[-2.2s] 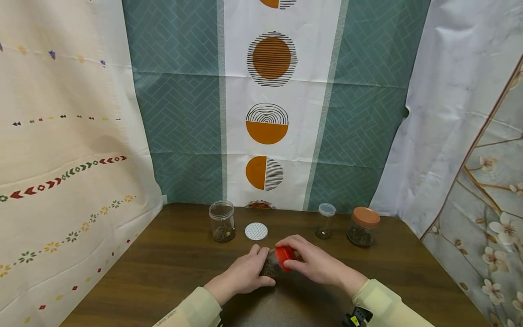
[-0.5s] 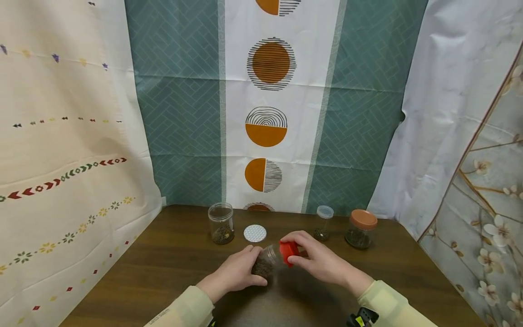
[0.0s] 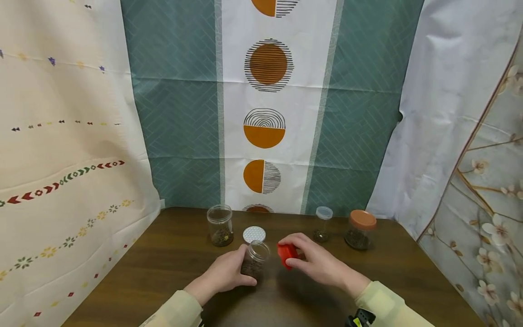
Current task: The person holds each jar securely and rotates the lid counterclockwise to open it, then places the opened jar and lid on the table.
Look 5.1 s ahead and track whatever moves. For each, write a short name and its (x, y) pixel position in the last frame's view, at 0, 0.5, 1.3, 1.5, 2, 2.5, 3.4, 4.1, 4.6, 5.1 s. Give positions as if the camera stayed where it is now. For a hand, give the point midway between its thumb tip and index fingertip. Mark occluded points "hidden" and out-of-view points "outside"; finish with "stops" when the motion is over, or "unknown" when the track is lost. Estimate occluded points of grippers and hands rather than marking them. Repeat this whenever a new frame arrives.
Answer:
small clear jar with dark contents: (255, 260) (243, 255) (226, 251) (224, 251) stops
red lid: (287, 255) (281, 256) (267, 256) (262, 256) (254, 258) (251, 260) (251, 262) (252, 264) (251, 262) (250, 260)
left hand: (251, 269) (240, 266) (223, 259) (221, 258) (220, 258) stops
right hand: (279, 254) (273, 255) (258, 255) (255, 256) (247, 259) (244, 262) stops

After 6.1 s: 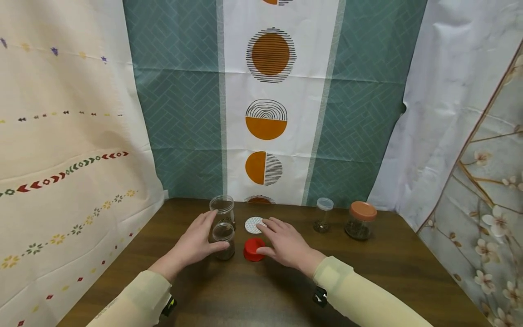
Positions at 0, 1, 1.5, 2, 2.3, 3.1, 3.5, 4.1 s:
left hand: (220, 228) (260, 231) (272, 233) unknown
right hand: (255, 239) (292, 236) unknown

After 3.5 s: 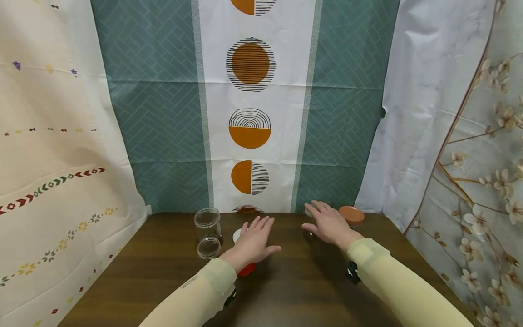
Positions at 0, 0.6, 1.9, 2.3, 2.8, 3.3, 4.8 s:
slim clear jar: (311, 234) (311, 234) (305, 241) (306, 246) (305, 257) (298, 264) (269, 262)
translucent white lid: hidden hidden (309, 222) (308, 225) (305, 232) (299, 239) (284, 251)
right hand: (302, 216) (301, 216) (302, 222) (301, 225) (298, 233) (292, 240) (276, 253)

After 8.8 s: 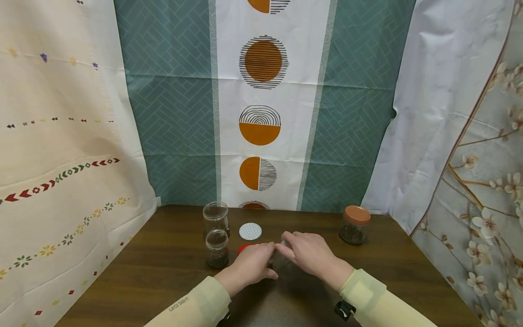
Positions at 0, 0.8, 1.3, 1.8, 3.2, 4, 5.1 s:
right hand: (279, 246) (279, 247) (278, 248) (277, 250) (280, 247) (282, 249) (284, 255)

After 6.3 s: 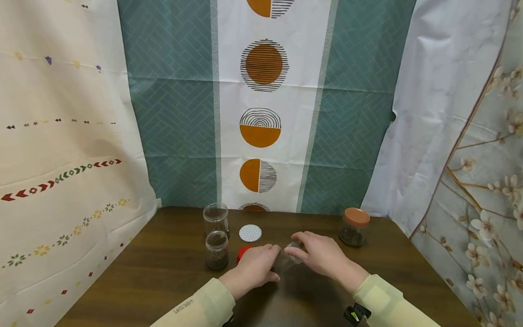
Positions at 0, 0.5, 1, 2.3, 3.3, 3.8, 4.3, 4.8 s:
right hand: (286, 247) (285, 250) (285, 252) (289, 259) (283, 256) (287, 250) stops

